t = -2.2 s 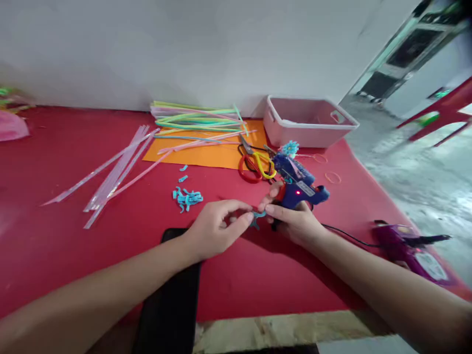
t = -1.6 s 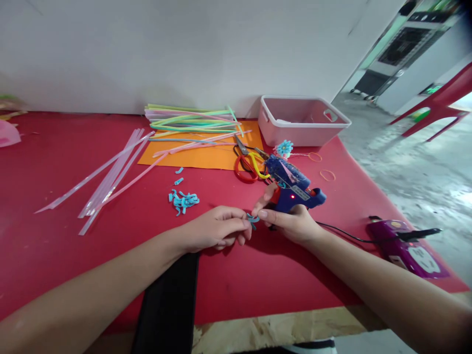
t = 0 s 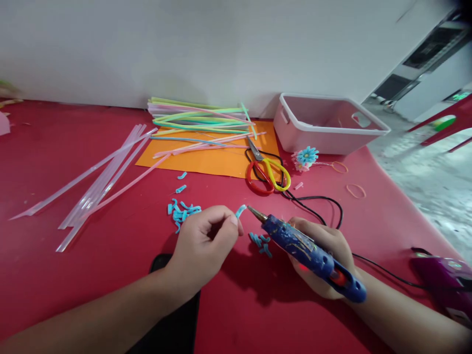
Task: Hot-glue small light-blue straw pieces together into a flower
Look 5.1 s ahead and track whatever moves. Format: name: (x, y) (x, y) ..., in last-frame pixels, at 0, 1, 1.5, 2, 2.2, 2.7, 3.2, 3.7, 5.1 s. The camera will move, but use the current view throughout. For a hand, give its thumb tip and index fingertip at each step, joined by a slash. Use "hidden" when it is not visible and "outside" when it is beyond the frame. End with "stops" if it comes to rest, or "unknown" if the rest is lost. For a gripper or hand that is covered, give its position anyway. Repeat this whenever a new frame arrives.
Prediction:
dark blue hot glue gun: (308, 254) (304, 250) (352, 244) (354, 242) (358, 240) (363, 249) (318, 254) (303, 247) (303, 259)
small light-blue straw piece: (240, 210) (244, 213) (265, 244) (268, 244) (270, 244) (270, 243) hidden hidden hidden
left hand: (232, 220)/(237, 239) (237, 222)/(236, 243) (256, 256)/(253, 270) (253, 253)/(257, 269) (260, 251)/(261, 264) (259, 249)/(261, 266) (241, 218)/(244, 237) (241, 218)/(244, 235) (241, 215)/(249, 234)
right hand: (288, 254)/(289, 250) (286, 260)/(285, 252) (275, 247)/(298, 237) (274, 244)/(300, 239) (279, 239)/(305, 240) (280, 241)/(304, 242) (288, 252)/(292, 251) (284, 251)/(288, 253) (287, 260)/(294, 260)

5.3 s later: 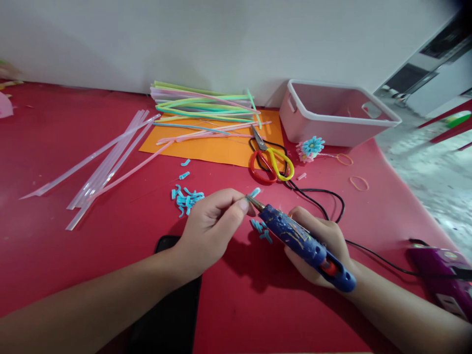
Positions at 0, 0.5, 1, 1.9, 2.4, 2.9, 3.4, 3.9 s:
dark blue hot glue gun: (300, 243) (299, 243) (299, 240) (301, 239) (303, 238) (303, 239) (338, 198) (330, 193)
small light-blue straw piece: (253, 194) (254, 193) (251, 193) (251, 195) (252, 198) (250, 195) (275, 236) (277, 234)
left hand: (242, 202)/(246, 222) (244, 201)/(243, 224) (240, 199)/(249, 215) (240, 201)/(247, 220) (241, 203)/(247, 220) (239, 201)/(246, 216) (269, 238)/(256, 247) (263, 224)/(265, 220)
right hand: (285, 244)/(289, 242) (285, 245)/(288, 242) (288, 242)/(290, 240) (286, 243)/(292, 240) (285, 242)/(293, 240) (285, 243)/(294, 241) (287, 228)/(297, 214) (287, 225)/(293, 212)

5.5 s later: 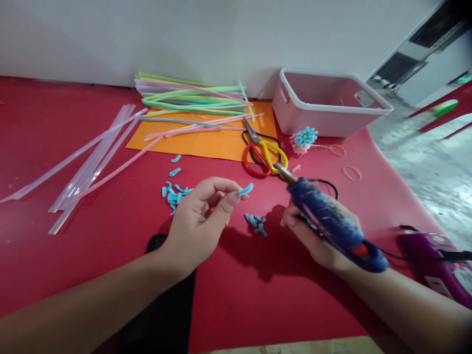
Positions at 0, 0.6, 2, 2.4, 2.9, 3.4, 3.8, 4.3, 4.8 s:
dark blue hot glue gun: hidden (305, 232) (305, 236) (309, 239) (313, 238) (308, 236) (308, 237) (302, 235) (286, 226)
left hand: (241, 192)/(240, 198) (247, 192)/(240, 196) (247, 189)/(237, 196) (252, 196)/(236, 200) (254, 198)/(240, 199) (253, 196)/(241, 203) (254, 197)/(242, 203) (253, 196)/(242, 200) (241, 192)/(228, 208)

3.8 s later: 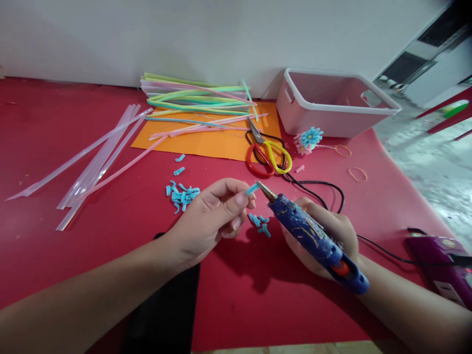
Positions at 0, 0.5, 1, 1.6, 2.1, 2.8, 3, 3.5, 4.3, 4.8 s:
dark blue hot glue gun: (313, 238) (306, 236) (290, 227) (286, 228) (298, 232) (301, 229) (300, 229) (298, 231) (296, 237) (296, 236)
small light-blue straw piece: (252, 189) (251, 188) (244, 185) (242, 186) (247, 184) (249, 183) (249, 183) (247, 185) (251, 189) (249, 187)
left hand: (260, 196)/(247, 202) (258, 195)/(246, 200) (245, 191)/(232, 208) (239, 188)/(233, 203) (245, 187)/(242, 196) (248, 187)/(243, 191) (246, 187)/(242, 191) (242, 187)/(243, 196) (244, 195)/(241, 210) (245, 192)/(242, 206)
right hand: (286, 227)/(292, 231) (282, 229)/(290, 229) (281, 226)/(284, 224) (283, 225)/(282, 224) (285, 226)/(289, 228) (285, 224)/(294, 230) (285, 225)/(293, 230) (284, 227)/(288, 228) stops

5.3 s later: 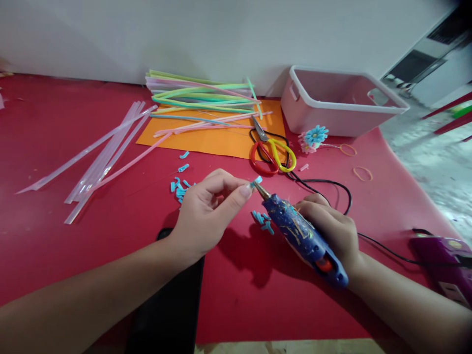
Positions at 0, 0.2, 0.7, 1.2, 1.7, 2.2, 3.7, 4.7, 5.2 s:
dark blue hot glue gun: (299, 233) (307, 237) (301, 233) (300, 235) (311, 217) (308, 239) (301, 235) (295, 235) (293, 236)
small light-blue straw piece: (255, 182) (256, 183) (255, 183) (259, 185) (247, 177) (259, 193) (257, 190) (252, 187) (251, 188)
left hand: (250, 188)/(251, 199) (251, 188)/(251, 199) (250, 187)/(249, 201) (253, 190)/(253, 203) (241, 182)/(242, 188) (243, 193)/(254, 198) (256, 193)/(251, 198) (250, 191)/(248, 200) (245, 193)/(245, 202)

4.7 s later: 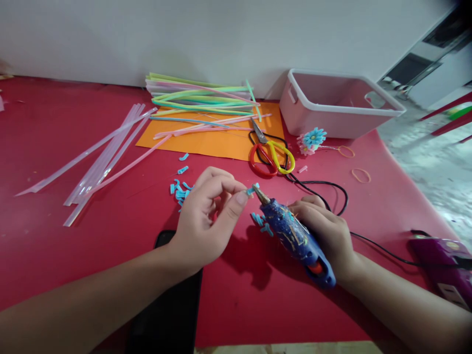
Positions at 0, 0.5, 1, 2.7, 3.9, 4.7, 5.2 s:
dark blue hot glue gun: (294, 237) (292, 238) (290, 238) hidden (341, 206) (333, 197) (331, 196)
small light-blue straw piece: (251, 190) (250, 191) (252, 191) (265, 203) (274, 234) (287, 245) (287, 249)
left hand: (249, 193)/(247, 202) (244, 195)/(244, 204) (246, 196)/(243, 208) (257, 202)/(257, 212) (283, 239)/(268, 240) (281, 242)/(278, 252) (281, 245)/(281, 253)

